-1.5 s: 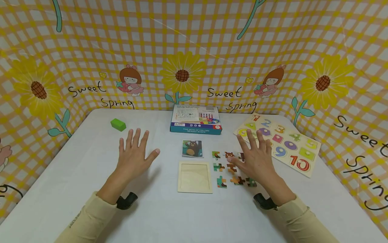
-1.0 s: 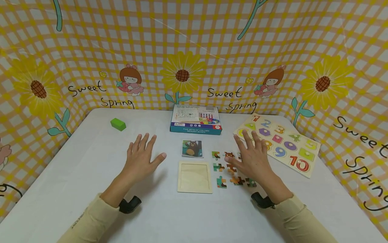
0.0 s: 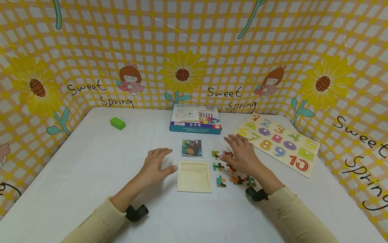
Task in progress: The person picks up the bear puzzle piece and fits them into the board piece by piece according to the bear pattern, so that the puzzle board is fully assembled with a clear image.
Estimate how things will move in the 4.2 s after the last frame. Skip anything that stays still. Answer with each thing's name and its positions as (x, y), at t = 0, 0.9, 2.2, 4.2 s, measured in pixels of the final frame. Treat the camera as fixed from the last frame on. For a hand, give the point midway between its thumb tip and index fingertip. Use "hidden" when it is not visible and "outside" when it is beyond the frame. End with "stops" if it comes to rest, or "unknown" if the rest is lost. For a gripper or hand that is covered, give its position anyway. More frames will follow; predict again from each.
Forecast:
left hand: (185, 158) (190, 169) (191, 173) (192, 173)
right hand: (232, 147) (228, 149) (227, 154) (228, 153)

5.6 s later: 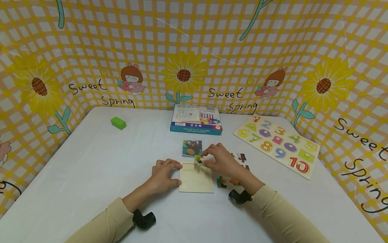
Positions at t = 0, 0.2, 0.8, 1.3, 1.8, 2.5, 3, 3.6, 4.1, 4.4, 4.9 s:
green corner puzzle piece: (198, 159) (195, 161) (188, 166) stops
right hand: (212, 160) (208, 162) (202, 166) (201, 167) (200, 168) (200, 168) (202, 166) (218, 158) (235, 153) (239, 152) (240, 152)

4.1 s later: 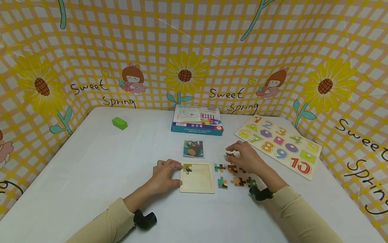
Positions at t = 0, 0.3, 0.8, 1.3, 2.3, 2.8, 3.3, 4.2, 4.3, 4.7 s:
brown bear face puzzle piece: (230, 155) (230, 155) (230, 155) (229, 156) (230, 155) (229, 154) (223, 154) (205, 164) (203, 165) (200, 166)
right hand: (236, 154) (240, 153) (240, 152) (241, 154) (242, 155) (240, 153) (235, 154) (218, 164) (216, 165) (212, 167)

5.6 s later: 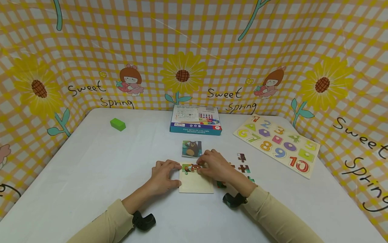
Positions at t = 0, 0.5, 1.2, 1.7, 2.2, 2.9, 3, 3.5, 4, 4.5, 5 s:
left hand: (192, 175) (192, 173) (202, 167) stops
right hand: (207, 168) (207, 168) (207, 168) (207, 169) (207, 169) (207, 168) (207, 168) (217, 162) (236, 156) (251, 155) (254, 155)

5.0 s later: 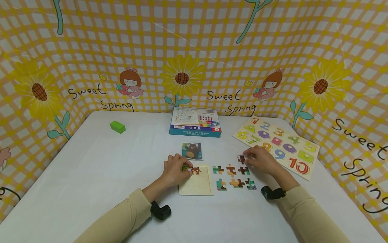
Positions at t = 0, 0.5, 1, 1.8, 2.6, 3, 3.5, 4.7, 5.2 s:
dark purple corner puzzle piece: (241, 159) (241, 159) (241, 159) (235, 157) (217, 165) (209, 168) (205, 169) stops
right hand: (254, 157) (253, 158) (253, 158) (248, 156) (229, 165) (222, 168) (218, 169) stops

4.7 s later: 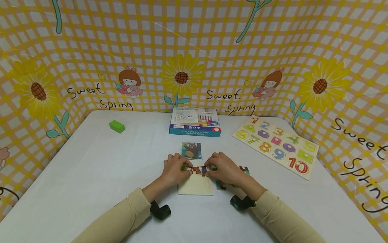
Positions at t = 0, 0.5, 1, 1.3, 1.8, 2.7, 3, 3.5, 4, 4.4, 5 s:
left hand: (202, 169) (206, 169) (210, 169) (210, 169) (210, 170) (207, 168) (199, 169) (191, 175) stops
right hand: (215, 170) (215, 170) (215, 170) (215, 170) (215, 170) (216, 170) (215, 170) (215, 170) (215, 170) (220, 167) (228, 169)

